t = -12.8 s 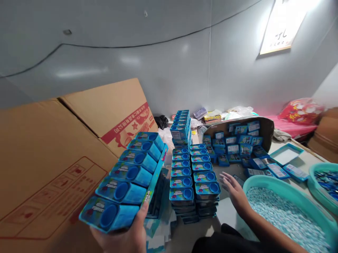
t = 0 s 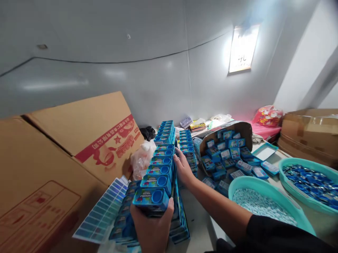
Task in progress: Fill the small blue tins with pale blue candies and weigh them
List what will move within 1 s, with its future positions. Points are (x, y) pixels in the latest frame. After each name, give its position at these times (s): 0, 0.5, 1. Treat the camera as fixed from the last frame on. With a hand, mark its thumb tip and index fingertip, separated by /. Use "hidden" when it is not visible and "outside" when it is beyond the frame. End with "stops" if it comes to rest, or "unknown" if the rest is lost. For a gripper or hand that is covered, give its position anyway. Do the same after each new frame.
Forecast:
tray of blue tins: (158, 176) (178, 141) (183, 132)
left hand: (169, 196)/(146, 193) (188, 163)/(165, 150) (192, 143)/(176, 138)
right hand: (173, 154)/(172, 148) (191, 121)/(183, 120) (190, 119)/(185, 123)

